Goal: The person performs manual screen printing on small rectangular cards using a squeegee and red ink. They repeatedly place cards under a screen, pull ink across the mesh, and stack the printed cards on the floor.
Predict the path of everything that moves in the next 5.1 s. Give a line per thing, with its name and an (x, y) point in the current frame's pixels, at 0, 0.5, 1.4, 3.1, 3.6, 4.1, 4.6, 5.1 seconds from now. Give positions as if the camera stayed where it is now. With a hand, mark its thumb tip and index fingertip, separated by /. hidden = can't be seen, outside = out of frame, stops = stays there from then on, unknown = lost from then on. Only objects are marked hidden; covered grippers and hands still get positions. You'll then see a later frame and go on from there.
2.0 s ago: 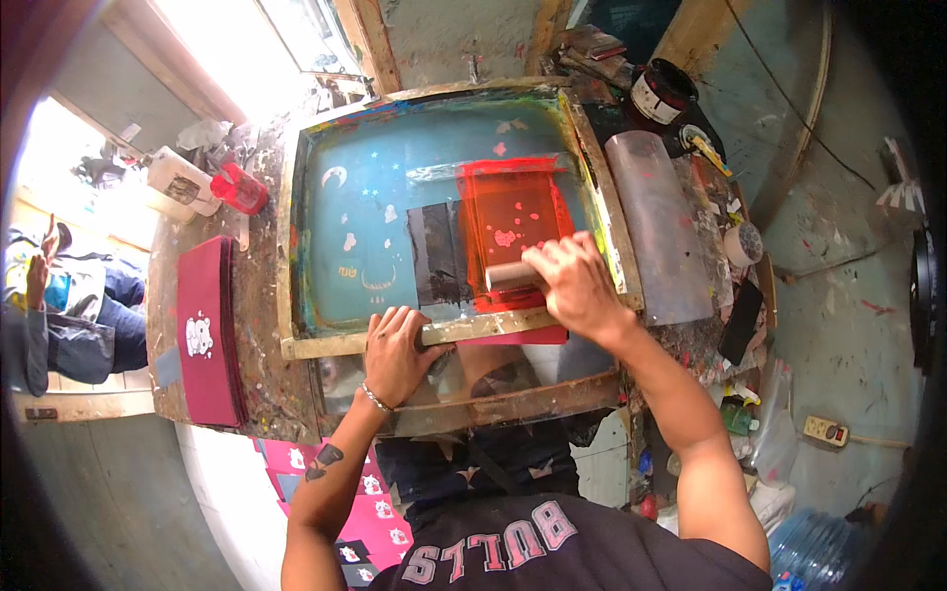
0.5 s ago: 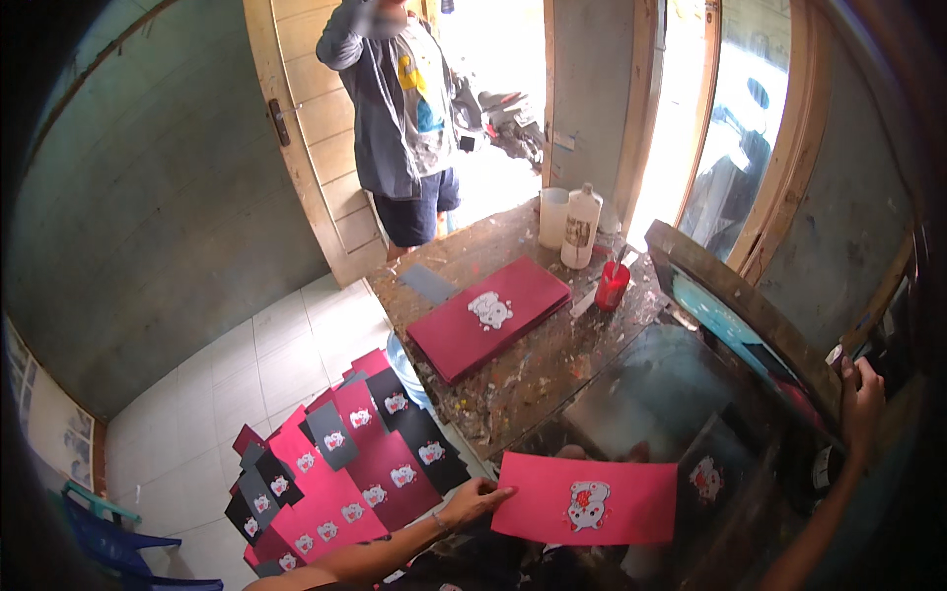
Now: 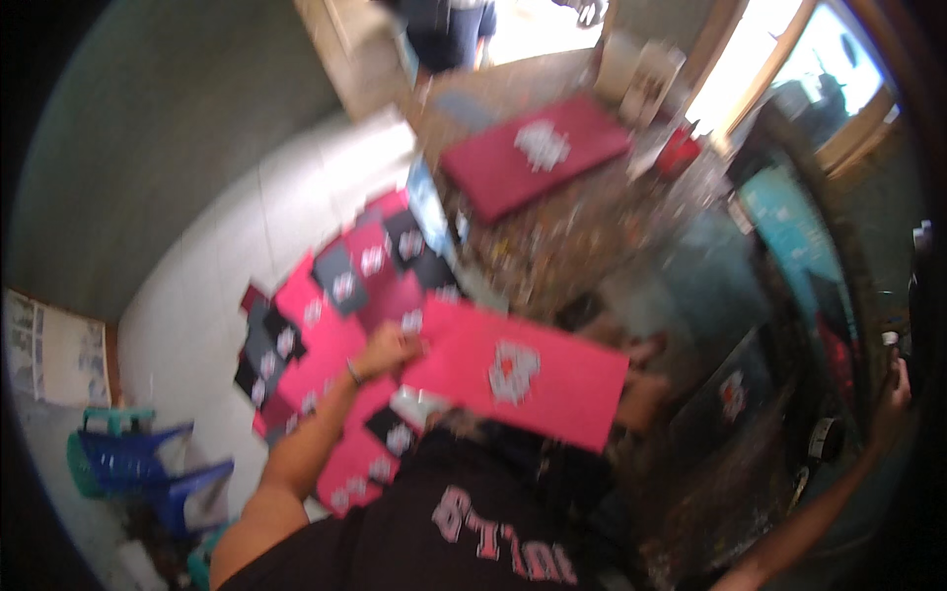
wooden screen printing frame: (806, 281) (828, 278) (822, 281) hidden hidden (832, 280) (787, 352) (726, 345)
wooden squeegee: (892, 355) (911, 352) (891, 358) hidden hidden hidden (791, 418) (728, 409)
pink card with bear print: (512, 372) (353, 360) (375, 463) stops
black card with bear print: (731, 396) (731, 396) (731, 396) (728, 401) (726, 409) (724, 419) stops
clear plastic overlay sheet: (732, 414) (732, 414) (732, 414) (732, 414) (732, 414) (721, 428) (735, 464) (744, 492)
left hand: (430, 344)/(421, 350) (323, 394)/(321, 396) (389, 397)/(391, 400) (651, 400)/(688, 370) unknown
right hand: (896, 365)/(898, 357) (902, 361)/(902, 361) (888, 381)/(889, 382) unknown

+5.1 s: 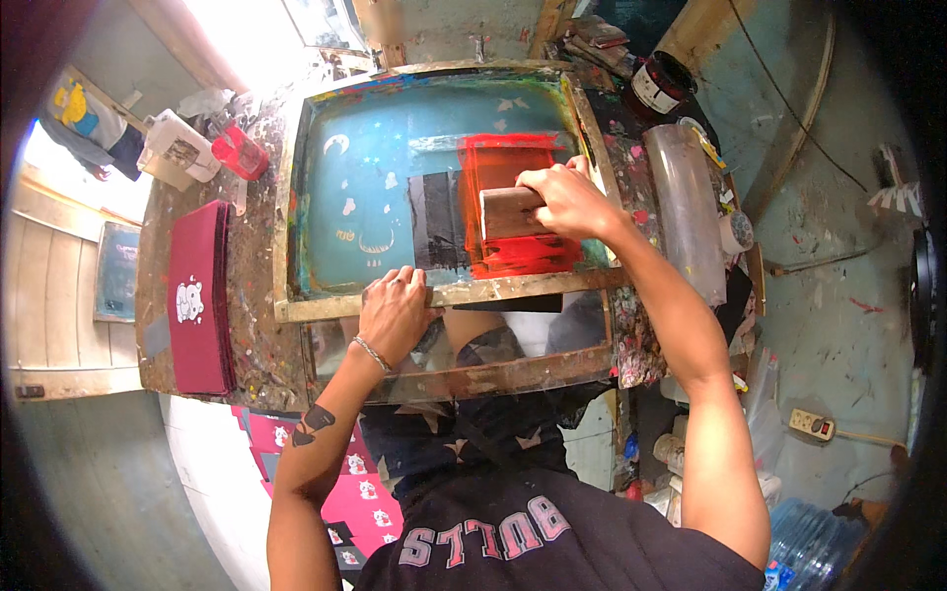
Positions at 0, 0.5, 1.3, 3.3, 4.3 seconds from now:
wooden screen printing frame: (441, 189) (436, 183) (416, 179) (478, 9) (427, 48)
wooden squeegee: (521, 211) (509, 156) (524, 253) outside outside
black card with bear print: (513, 244) (513, 244) hidden (383, 518) (408, 550)
left hand: (434, 311)/(417, 284) (430, 315)/(416, 285) (434, 297)/(418, 279) (409, 550)/(411, 552) (314, 467)/(312, 461)
right hand: (545, 211)/(527, 193) (533, 152)/(511, 138) (555, 267)/(533, 235) outside outside

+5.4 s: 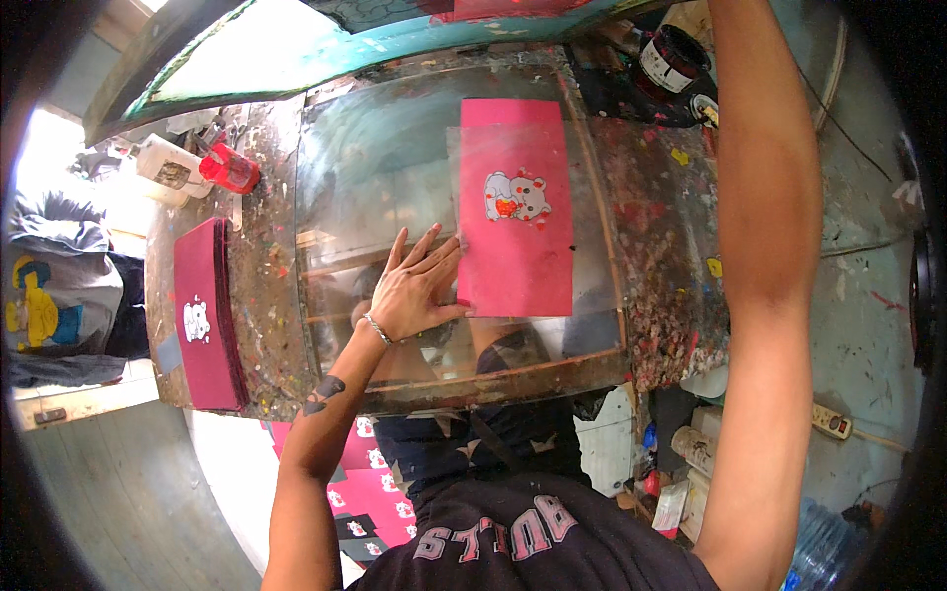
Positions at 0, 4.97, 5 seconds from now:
wooden screen printing frame: (348, 33) (394, 44) (393, 53)
pink card with bear print: (515, 205) (512, 235) (512, 235)
left hand: (469, 310)/(463, 247) (587, 220)/(534, 157) (553, 223)/(468, 140)

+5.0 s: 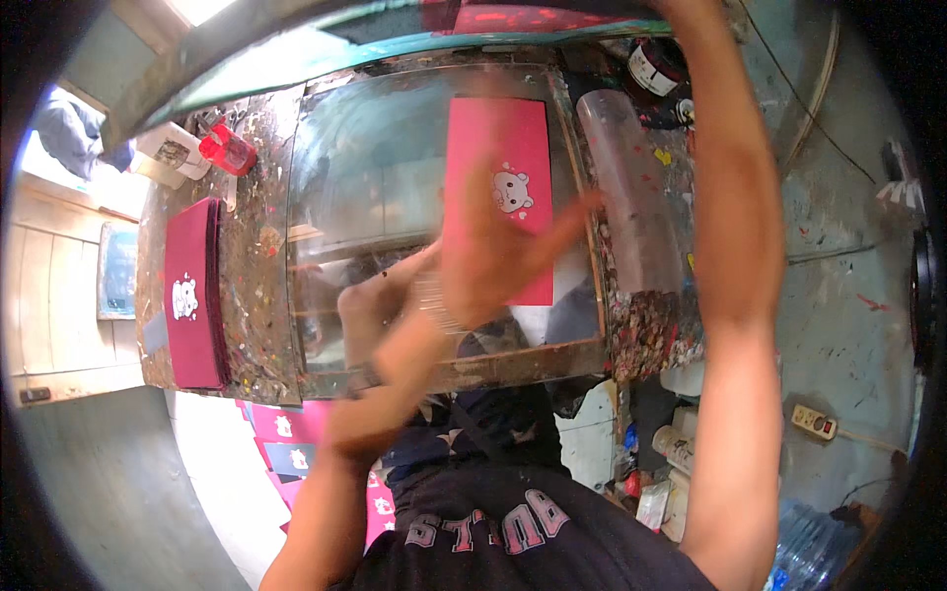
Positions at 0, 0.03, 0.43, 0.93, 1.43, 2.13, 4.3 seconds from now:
wooden screen printing frame: (385, 33) (383, 41) (423, 169) (414, 175) (421, 169) (422, 171) (458, 10)
wooden squeegee: hidden hidden (513, 244) (502, 232) (489, 106) (486, 114) outside
pink card with bear print: (503, 198) (503, 198) (503, 198) (503, 198) (503, 198) (503, 198) (364, 488)
left hand: (557, 194)/(509, 139) (523, 194)/(447, 120) (416, 294)/(398, 265) (418, 299)/(403, 275) (419, 301)/(404, 275) (420, 306)/(405, 279) (387, 525)/(390, 532)
right hand: outside outside (516, 272)/(521, 235) (528, 227)/(513, 217) (514, 106)/(490, 93) (510, 113)/(489, 102) outside

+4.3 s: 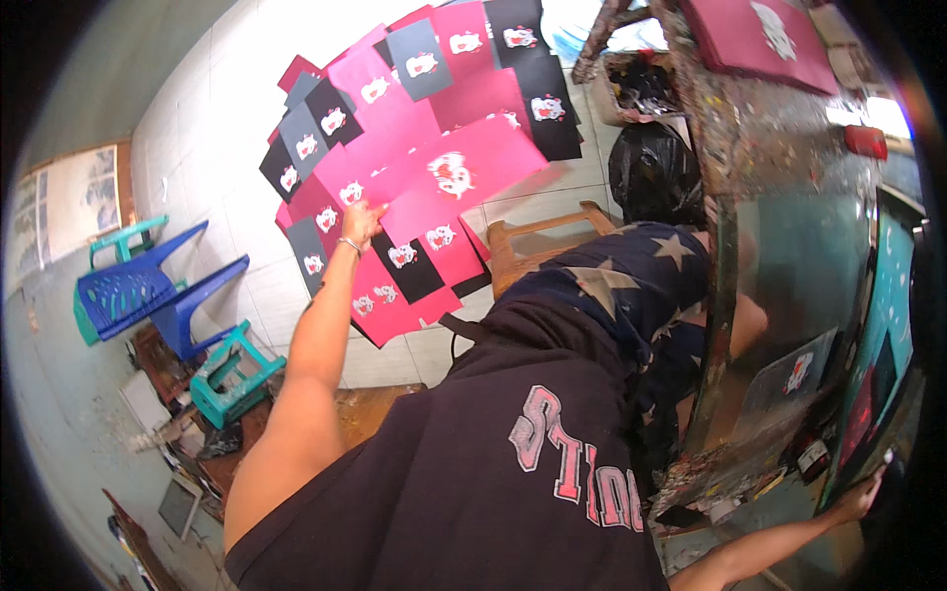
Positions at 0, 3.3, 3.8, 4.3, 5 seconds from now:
wooden screen printing frame: (876, 355) hidden hidden (907, 367) (820, 325)
black card with bear print: (793, 375) hidden (797, 378) (810, 401) (810, 401)
clear plastic overlay sheet: (784, 393) (784, 393) (784, 393) (792, 442) (790, 484)

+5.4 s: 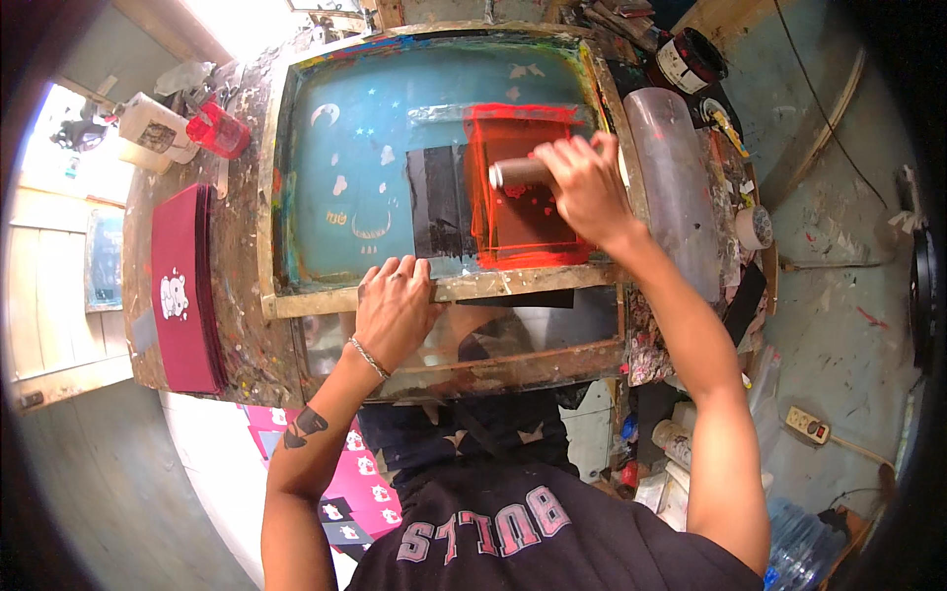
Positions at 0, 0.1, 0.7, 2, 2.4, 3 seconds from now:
wooden screen printing frame: (441, 165) (442, 162) (449, 163) hidden outside (455, 4)
wooden squeegee: (533, 171) (522, 132) (531, 243) hidden hidden outside
black card with bear print: (518, 222) (518, 222) (518, 222) (409, 328) (345, 438) (476, 555)
left hand: (436, 307)/(422, 277) (434, 306)/(420, 277) (438, 300)/(414, 276) (356, 415)/(357, 419) (329, 496)/(339, 504) (509, 557)/(515, 551)
right hand: (561, 170)/(541, 154) (552, 132)/(529, 117) (558, 243)/(544, 231) unknown

